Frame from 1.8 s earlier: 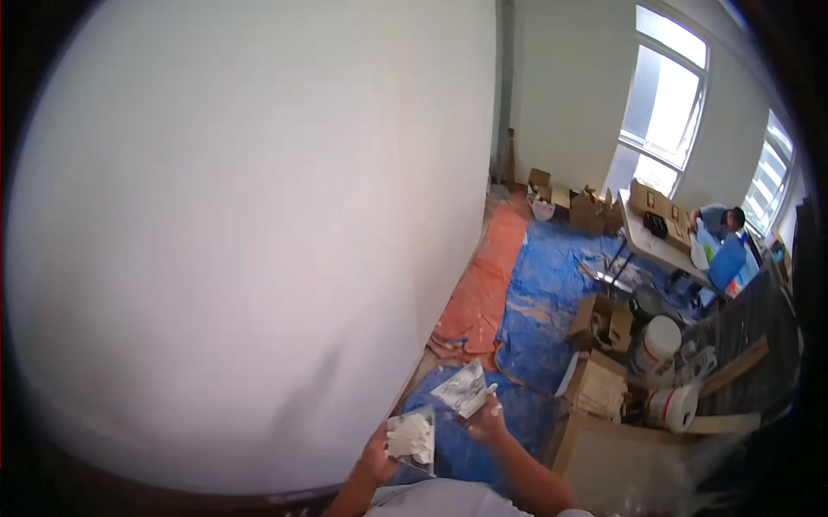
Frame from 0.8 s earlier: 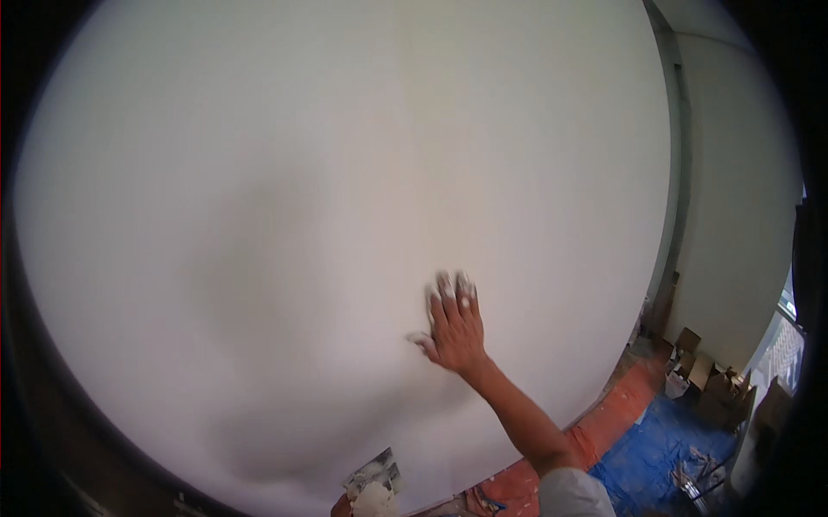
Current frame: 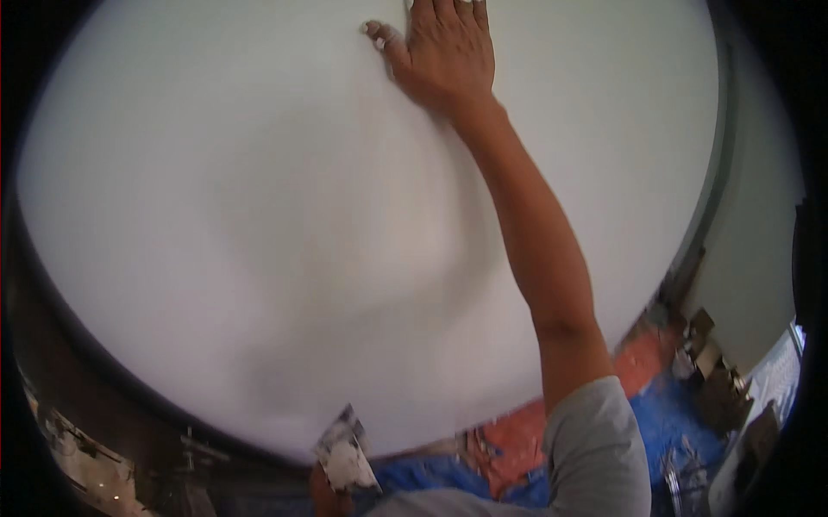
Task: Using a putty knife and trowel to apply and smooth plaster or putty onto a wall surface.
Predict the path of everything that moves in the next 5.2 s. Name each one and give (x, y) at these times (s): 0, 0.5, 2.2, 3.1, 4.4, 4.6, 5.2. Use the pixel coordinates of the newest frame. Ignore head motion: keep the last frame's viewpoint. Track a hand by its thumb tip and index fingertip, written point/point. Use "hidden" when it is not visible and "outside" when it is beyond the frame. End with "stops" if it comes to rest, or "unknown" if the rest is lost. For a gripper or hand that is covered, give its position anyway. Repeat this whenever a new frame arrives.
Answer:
wide metal scraper heaped with white putty: (345, 465) (340, 469) (321, 486) (412, 476) (412, 475) (409, 479) (385, 451)
putty-smeared metal putty knife with dark grip: (342, 429) (342, 433) (322, 450) (430, 440) (442, 485) (438, 485) (494, 460)
left hand: (345, 470)/(337, 453) (318, 460)/(328, 449) (311, 464)/(320, 454) (390, 464)/(403, 457) (396, 482)/(405, 467) (391, 474)/(402, 467) (374, 456)/(381, 441)
right hand: (380, 23)/outside (465, 338)/(494, 326) (464, 409)/(473, 413) (457, 443)/(450, 444) (462, 504)/(441, 501) (458, 505)/(435, 501) (492, 468)/(488, 460)

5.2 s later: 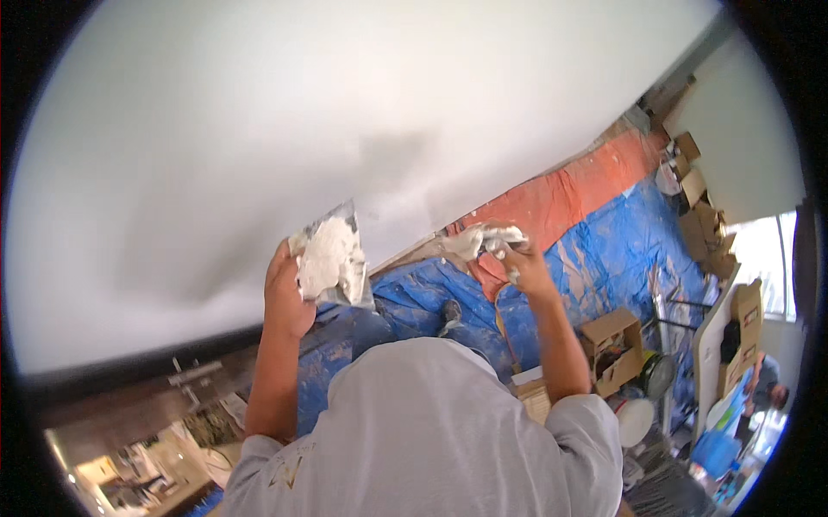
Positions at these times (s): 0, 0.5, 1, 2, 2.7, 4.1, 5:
wide metal scraper heaped with white putty: (331, 257) (320, 264) (319, 265) (316, 276) (315, 272) (318, 276) (311, 277)
putty-smeared metal putty knife with dark grip: (483, 240) (459, 190) (441, 223) (510, 22) outside (440, 226) outside
left hand: (320, 270)/(321, 244) (295, 245)/(314, 236) (301, 241)/(319, 238) (306, 266)/(319, 257) (298, 267)/(310, 259) (308, 250)/(321, 248) (300, 263)/(317, 258)
right hand: (482, 253)/(474, 242) (449, 196)/(456, 189) (444, 220)/(442, 215) (542, 2)/outside unknown

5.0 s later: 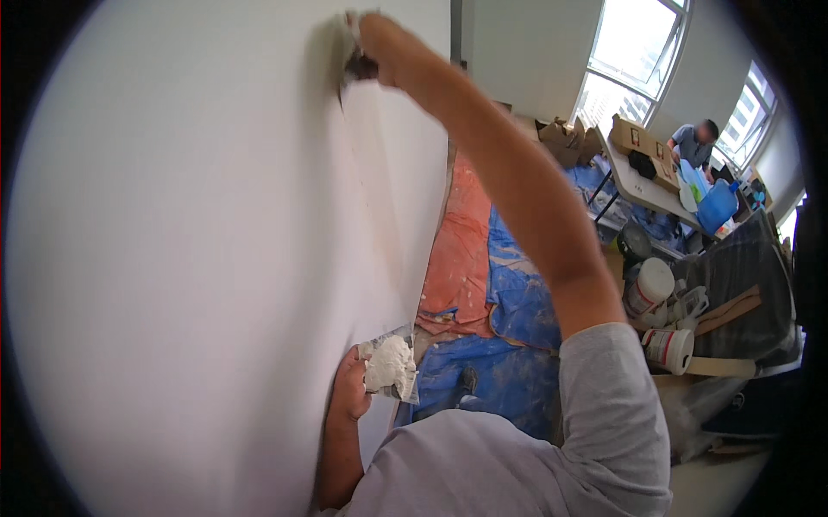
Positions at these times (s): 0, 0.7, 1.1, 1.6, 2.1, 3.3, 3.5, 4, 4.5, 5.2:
wide metal scraper heaped with white putty: (391, 366) (392, 367) (381, 388) (392, 365) (435, 306) (612, 275) (613, 283) (608, 262) (652, 294) (657, 333)
putty-smeared metal putty knife with dark grip: (353, 58) outside (390, 221) (423, 297) (477, 321) (564, 443) (527, 458) (592, 424) (477, 448) (491, 471)
left hand: (376, 363)/(384, 350) (374, 373)/(380, 357) (362, 392)/(367, 378) (372, 368)/(375, 356) (427, 308)/(431, 296) (606, 256)/(611, 257) (607, 265)/(611, 267) (606, 245)/(609, 252) (648, 286)/(656, 287) (660, 320)/(665, 320)
right hand: (351, 28)/(334, 43) outside (411, 237)/(388, 226) (426, 309)/(421, 291) (488, 341)/(477, 314) (562, 445)/(563, 447) (527, 458)/(528, 459) (583, 430)/(586, 432) (461, 441)/(463, 452) (488, 466)/(486, 470)

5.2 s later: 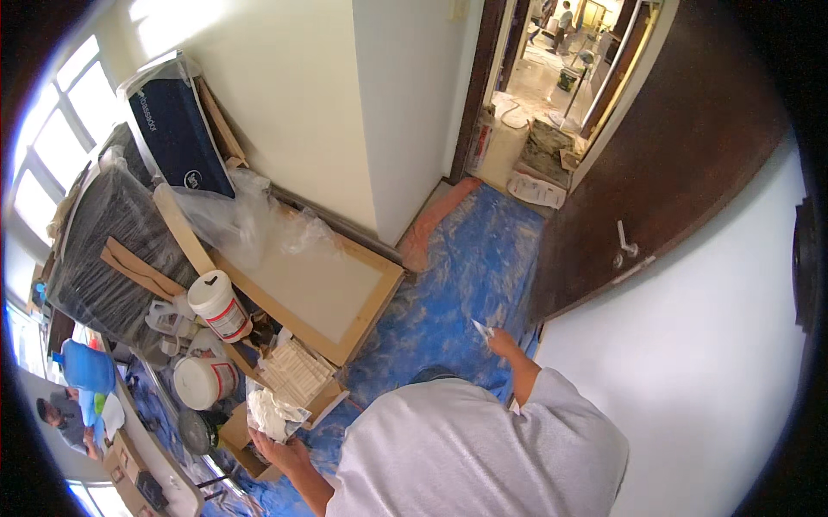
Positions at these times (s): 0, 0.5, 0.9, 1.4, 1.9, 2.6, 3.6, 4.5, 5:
wide metal scraper heaped with white putty: (274, 412) (328, 394) (346, 419) (373, 456) (369, 510) outside outside (606, 512) (586, 514)
putty-smeared metal putty knife with dark grip: (484, 331) (461, 293) (445, 266) (417, 283) (321, 380) outside outside outside (492, 516)
left hand: (268, 428)/(254, 417) (320, 410)/(309, 400) (342, 437)/(331, 431) (374, 476)/(361, 472) outside outside outside outside outside
right hand: (487, 337)/(487, 332) (478, 296)/(473, 292) (450, 270)/(445, 268) (418, 282)/(410, 279) (330, 371)/(315, 372) (323, 492)/(348, 513) outside outside outside

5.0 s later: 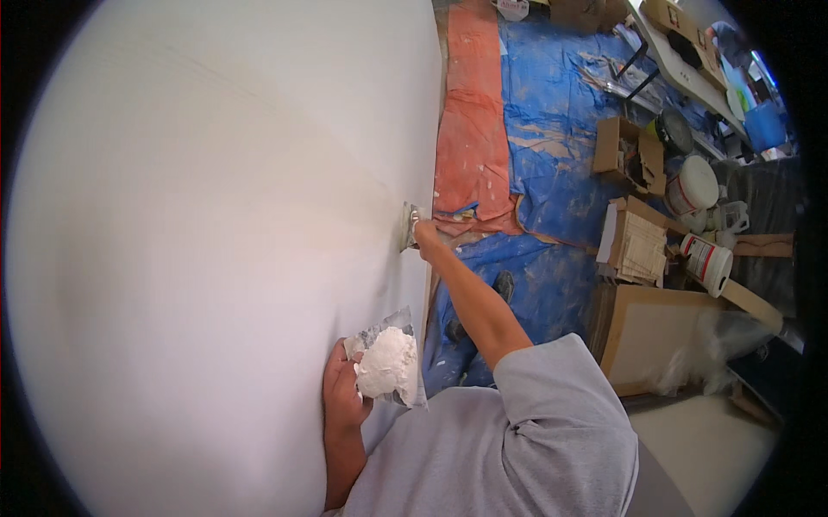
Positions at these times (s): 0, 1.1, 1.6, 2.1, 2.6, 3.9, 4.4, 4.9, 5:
wide metal scraper heaped with white putty: (388, 362) (371, 385) (368, 381) (363, 395) (371, 376) (442, 331) (492, 296) (591, 241) (617, 231)
putty-smeared metal putty knife with dark grip: (410, 227) hidden (190, 104) (317, 173) (417, 230) (490, 304) (565, 239) (593, 177) (628, 172)
left hand: (357, 354)/(366, 342) (338, 381)/(346, 366) (339, 382)/(344, 368) (334, 390)/(341, 378) (348, 376)/(355, 361) (404, 323)/(426, 309) (458, 289)/(475, 272) (579, 226)/(589, 213) (604, 213)/(615, 203)

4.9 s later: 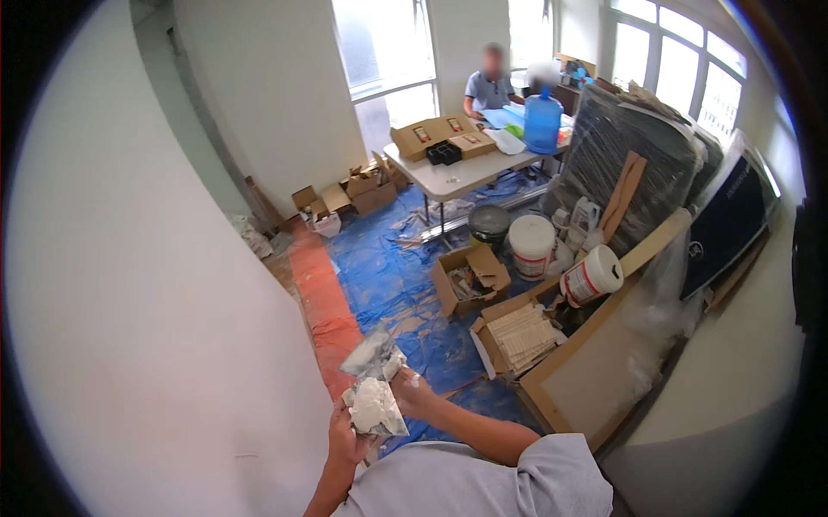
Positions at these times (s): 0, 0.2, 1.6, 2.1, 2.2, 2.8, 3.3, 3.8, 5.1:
wide metal scraper heaped with white putty: (375, 406) (394, 385) hidden hidden hidden (410, 283) (394, 316) (385, 347) (360, 286)
putty-smeared metal putty knife with dark grip: (373, 355) (393, 333) hidden hidden hidden (419, 252) (396, 287) (382, 315) (358, 259)
left hand: (354, 403)/(361, 389) (370, 382)/(379, 368) unknown
right hand: (394, 372)/(379, 366) (409, 362)/(395, 360) unknown

